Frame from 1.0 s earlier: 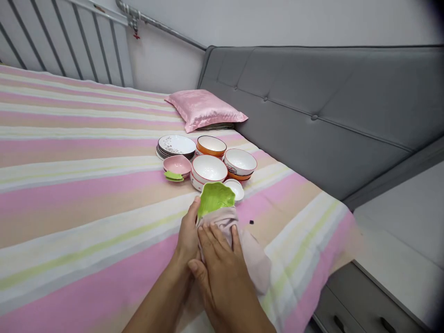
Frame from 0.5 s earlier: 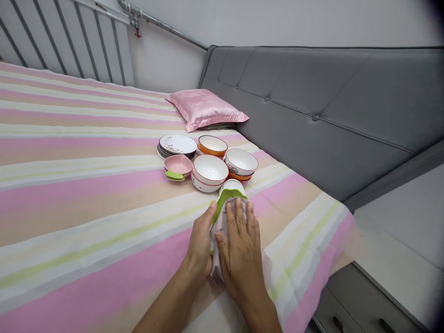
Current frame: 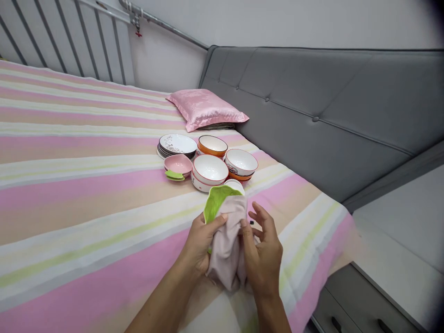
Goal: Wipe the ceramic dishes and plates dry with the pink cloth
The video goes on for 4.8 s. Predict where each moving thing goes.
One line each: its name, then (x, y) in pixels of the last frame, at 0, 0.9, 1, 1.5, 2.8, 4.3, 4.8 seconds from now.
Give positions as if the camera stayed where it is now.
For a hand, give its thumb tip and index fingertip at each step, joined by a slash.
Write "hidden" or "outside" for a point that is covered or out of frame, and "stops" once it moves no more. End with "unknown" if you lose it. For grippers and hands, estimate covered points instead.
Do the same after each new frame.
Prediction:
green and white leaf-shaped dish: (218, 203) (227, 211) (227, 217) (219, 205) (231, 246) (245, 227) (244, 218)
pink cloth: (229, 242) (239, 253) (243, 251) (231, 236) (247, 249) (227, 276) (227, 288)
left hand: (231, 214)/(227, 209) (237, 224)/(236, 222) (240, 228)/(238, 228) (230, 213)/(228, 213) (236, 231)/(244, 239) (228, 230)/(243, 215) (246, 235)/(243, 205)
right hand: (247, 222)/(255, 204) (264, 218)/(262, 218) (273, 218)/(271, 218) (237, 225)/(251, 212) (260, 228)/(254, 216) (234, 224)/(228, 217) (230, 230)/(223, 228)

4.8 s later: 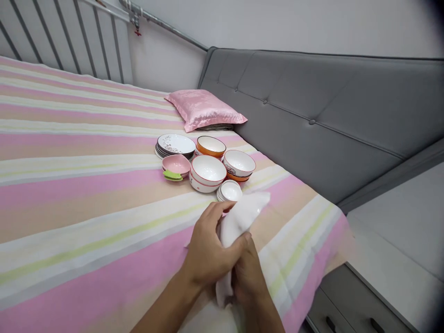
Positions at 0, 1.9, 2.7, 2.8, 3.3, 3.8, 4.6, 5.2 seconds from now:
green and white leaf-shaped dish: (241, 218) (195, 211) (203, 215) (204, 216) (209, 218) (206, 209) (272, 261) (242, 240)
pink cloth: (223, 287) (207, 245) (229, 239) (228, 241) (226, 233) (228, 242) (297, 254) (264, 230)
right hand: (227, 230)/(220, 228) (183, 265)/(197, 232) (226, 246)/(224, 227) (227, 245)/(220, 234) (220, 245)/(228, 214) (210, 247)/(224, 221) (293, 220)/(288, 230) (278, 227)/(274, 209)

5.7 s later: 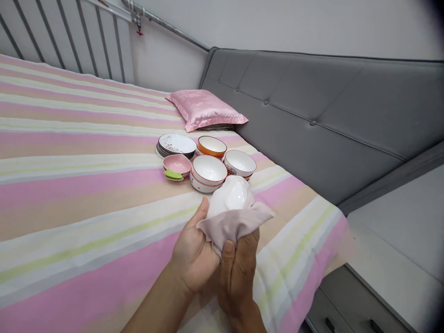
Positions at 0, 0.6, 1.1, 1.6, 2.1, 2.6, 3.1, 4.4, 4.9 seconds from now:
green and white leaf-shaped dish: (230, 200) (259, 205) (260, 246) (259, 247) (232, 225) (236, 215) (225, 202) (218, 208) (219, 220)
pink cloth: (234, 225) (263, 231) (289, 234) (296, 253) (251, 253) (235, 249) (222, 228) (222, 232) (228, 242)
left hand: (211, 196)/(243, 198) (252, 228)/(263, 262) (283, 256)/(266, 273) (245, 226)/(253, 256) (208, 196)/(236, 203) (224, 203)/(234, 209) (205, 203)/(221, 199) (212, 219)/(218, 187) (214, 226)/(223, 190)
right hand: (228, 241)/(243, 214) (238, 255)/(262, 221) (278, 244)/(289, 212) (287, 236)/(280, 225) (245, 233)/(242, 211) (238, 238)/(235, 230) (220, 251)/(206, 227) (213, 255)/(202, 232) (237, 230)/(235, 210)

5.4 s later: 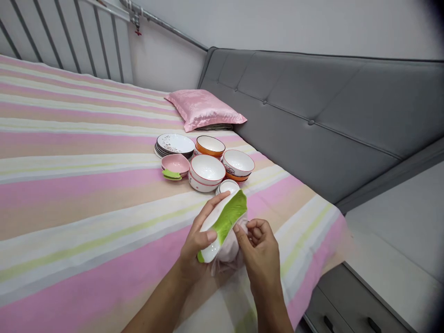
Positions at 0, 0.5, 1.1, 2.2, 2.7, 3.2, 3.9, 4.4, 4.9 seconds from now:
green and white leaf-shaped dish: (222, 225) (230, 230) (229, 242) (219, 221) (232, 240) (231, 248) (229, 248) (230, 247) (222, 241)
pink cloth: (230, 248) (240, 258) (249, 248) (243, 254) (253, 246) (243, 255) (247, 259) (246, 258) (251, 237)
left hand: (215, 233)/(226, 193) (242, 251)/(242, 202) (227, 237)/(248, 211) (205, 216)/(221, 189) (229, 231)/(244, 205) (233, 237)/(246, 210) (229, 231)/(247, 213) (230, 230)/(248, 213) (225, 216)/(241, 223)
right hand: (237, 225)/(246, 227) (239, 224)/(243, 229) (259, 222)/(260, 221) (250, 228)/(252, 229) (266, 223)/(275, 216) (244, 230)/(243, 224) (248, 231)/(245, 226) (248, 231)/(244, 225) (225, 247)/(217, 244)

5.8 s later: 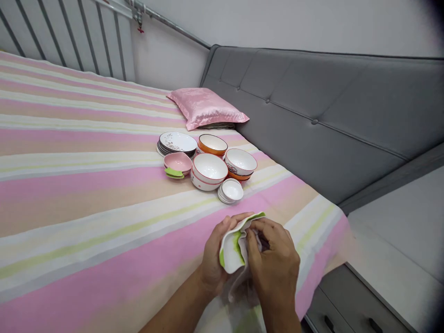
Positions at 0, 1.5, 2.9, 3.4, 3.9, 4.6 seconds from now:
green and white leaf-shaped dish: (235, 244) hidden (218, 222) (217, 225) (219, 217) (234, 232)
pink cloth: (246, 262) (240, 236) (239, 233) (238, 228) (251, 261) (250, 267)
right hand: (252, 230)/(249, 226) (248, 246)/(234, 228) (240, 247)/(233, 221) (244, 248)/(227, 221) (269, 243)/(248, 230) (241, 222)/(242, 225)

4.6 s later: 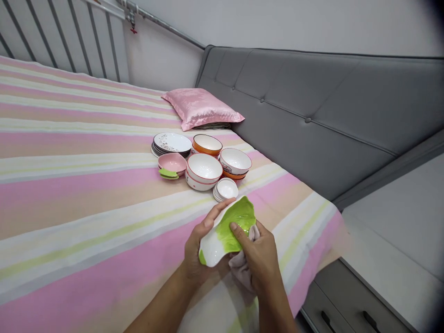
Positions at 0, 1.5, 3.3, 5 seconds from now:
green and white leaf-shaped dish: (227, 231) (225, 245) hidden (62, 198)
pink cloth: (243, 265) (244, 271) (229, 255) (234, 290)
left hand: (214, 219)/(232, 197) (221, 228)/(223, 232) unknown
right hand: (234, 221)/(235, 224) (241, 224)/(247, 242) (227, 235)/(225, 238) (208, 297)/(215, 285)

